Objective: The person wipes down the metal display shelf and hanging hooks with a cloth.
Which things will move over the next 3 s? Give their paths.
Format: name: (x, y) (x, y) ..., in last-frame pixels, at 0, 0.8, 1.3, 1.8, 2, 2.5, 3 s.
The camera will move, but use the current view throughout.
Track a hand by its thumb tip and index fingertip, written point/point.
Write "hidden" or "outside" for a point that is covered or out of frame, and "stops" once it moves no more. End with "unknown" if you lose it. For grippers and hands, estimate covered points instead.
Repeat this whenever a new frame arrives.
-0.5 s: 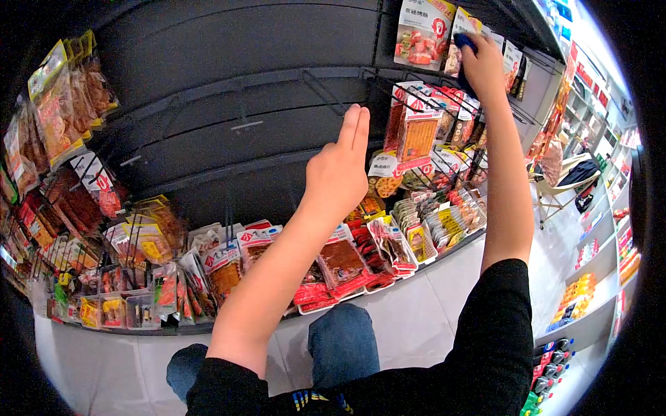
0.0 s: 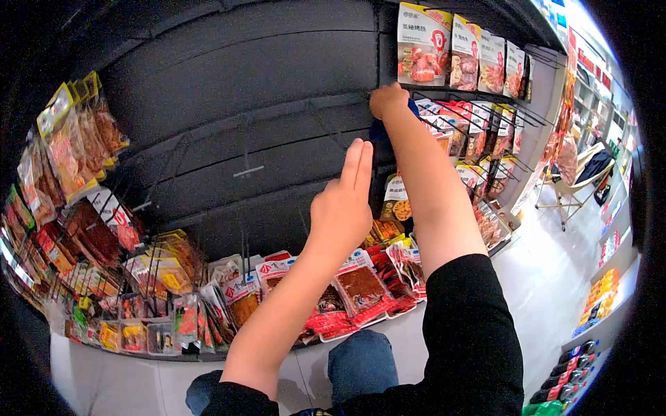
dark blue cloth: (387, 122) (433, 141) (519, 136) (425, 350) (416, 358) (417, 351) (424, 345)
left hand: (350, 196)/(359, 145) (353, 198)/(361, 143) (317, 321)/(323, 300) (206, 390)/(205, 380) (205, 396)/(204, 387) (197, 398)/(195, 391) (200, 399)/(195, 391)
right hand: (377, 96)/(377, 93) (420, 107)/(423, 102) (553, 123)/(549, 116) (426, 333)/(428, 332) (415, 344)/(417, 343) (419, 341)/(421, 340) (429, 335)/(427, 332)

